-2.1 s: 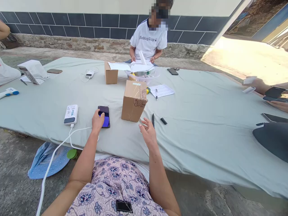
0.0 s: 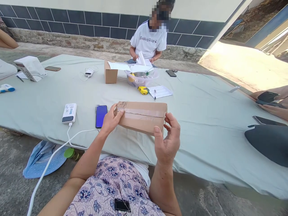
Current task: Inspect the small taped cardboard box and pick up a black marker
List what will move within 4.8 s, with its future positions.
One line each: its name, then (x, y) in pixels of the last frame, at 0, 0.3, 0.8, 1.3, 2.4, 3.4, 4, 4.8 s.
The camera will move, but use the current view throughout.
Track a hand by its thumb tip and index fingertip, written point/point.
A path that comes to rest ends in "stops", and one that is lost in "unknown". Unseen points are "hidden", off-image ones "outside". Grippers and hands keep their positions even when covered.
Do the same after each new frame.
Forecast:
small taped brown cardboard box: (141, 118) (140, 119) (142, 120) (136, 126) (134, 126) (132, 124) stops
left hand: (123, 110)/(119, 104) (122, 110)/(118, 104) (128, 114)/(121, 101) (125, 112)/(119, 106) (121, 109)/(118, 107) (111, 107)/(111, 104) (137, 121)/(129, 106) (137, 122)/(132, 106)
right hand: (155, 127)/(168, 113) (152, 125)/(162, 113) (163, 120)/(166, 114) (150, 119)/(158, 115) (159, 120)/(155, 117) (145, 124)/(162, 109) (154, 118)/(154, 117) (158, 117)/(152, 115)

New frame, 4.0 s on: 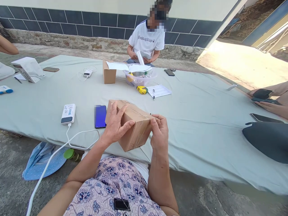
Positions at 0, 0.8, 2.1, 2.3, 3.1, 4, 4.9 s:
small taped brown cardboard box: (130, 124) (131, 122) (127, 120) (129, 119) (140, 123) (138, 126) (134, 113)
left hand: (135, 121)/(127, 106) (135, 121)/(131, 105) (117, 109)/(117, 105) (117, 108)/(117, 105) (121, 116)/(122, 105) (132, 145)/(130, 103) (123, 128)/(122, 98)
right hand: (153, 117)/(152, 116) (156, 116)/(150, 114) (142, 124)/(136, 123) (149, 122)/(144, 121) (163, 118)/(159, 115) (160, 117)/(155, 113) (156, 118)/(152, 112)

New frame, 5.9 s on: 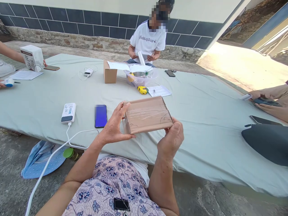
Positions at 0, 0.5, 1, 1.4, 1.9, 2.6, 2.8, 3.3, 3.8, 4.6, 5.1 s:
small taped brown cardboard box: (147, 116) (147, 113) (146, 111) (144, 111) (143, 112) (140, 114) (140, 113) (138, 114) (133, 116) (133, 117) (138, 113)
left hand: (135, 136)/(130, 103) (137, 135)/(130, 106) (138, 131)/(129, 106) (136, 132)/(130, 107) (131, 132)/(130, 107) (133, 128)/(129, 107) (136, 130)/(128, 105) (133, 131)/(126, 103) (131, 135)/(127, 106) (127, 131)/(120, 102) (116, 128)/(109, 98)
right hand: (176, 124)/(166, 117) (156, 121)/(171, 111) (133, 128)/(175, 111) (138, 126)/(173, 110) (163, 122)/(165, 115) (155, 121)/(161, 116) (140, 123)/(161, 112) (154, 123)/(157, 117) (148, 124)/(151, 117) (151, 126)/(151, 117) (170, 127)/(171, 114)

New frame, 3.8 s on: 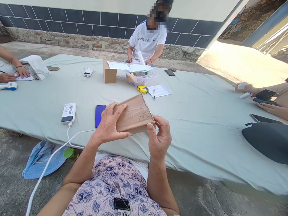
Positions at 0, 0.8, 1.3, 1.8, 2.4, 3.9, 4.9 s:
small taped brown cardboard box: (133, 115) (133, 116) (138, 113) (141, 115) (140, 111) (145, 118) (136, 122)
left hand: (131, 134)/(127, 105) (127, 131)/(120, 102) (116, 128)/(109, 98) (111, 120)/(108, 97) (105, 108)/(106, 96) (124, 121)/(119, 114) (131, 118)/(126, 108)
right hand: (148, 124)/(151, 116) (150, 125)/(151, 116) (170, 126)/(171, 113) (175, 126)/(173, 112) (167, 126)/(157, 112) (160, 119)/(168, 110) (139, 133)/(146, 117)

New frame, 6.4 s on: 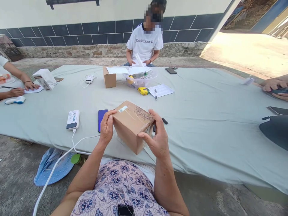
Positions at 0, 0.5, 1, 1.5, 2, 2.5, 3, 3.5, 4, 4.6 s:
small taped brown cardboard box: (133, 125) (133, 126) (134, 127) (128, 120) (125, 118) (122, 114) (124, 116) (139, 119) (144, 127) (134, 121)
left hand: (111, 115)/(116, 112) (111, 116)/(116, 113) (112, 119)/(117, 115) (108, 117)/(109, 113) (114, 119)/(109, 114) (105, 116)/(101, 114) (100, 113)/(99, 115) (111, 116)/(111, 115) (135, 152)/(122, 124) (114, 120)/(110, 110)
right hand: (138, 131)/(150, 110) (148, 124)/(150, 114) (158, 120)/(152, 119) (144, 128)/(147, 112) (139, 124)/(141, 112) (138, 124)/(140, 117) (146, 122)/(146, 118) (174, 122)/(166, 117) (180, 121)/(161, 120) (161, 121)/(159, 113)

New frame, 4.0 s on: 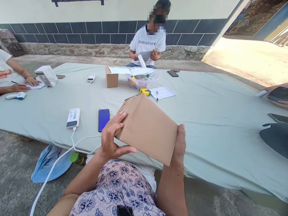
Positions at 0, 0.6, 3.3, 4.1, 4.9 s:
small taped brown cardboard box: (146, 128) (136, 122) (139, 126) (135, 123) (132, 115)
left hand: (137, 153)/(125, 124) (116, 120)/(112, 109) (109, 114)/(115, 116) (106, 114)/(111, 118) (107, 118)/(107, 115)
right hand: (182, 124)/(163, 122) (163, 123)/(161, 115) (171, 127)/(163, 121) (153, 131)/(164, 115) (153, 127)/(162, 114)

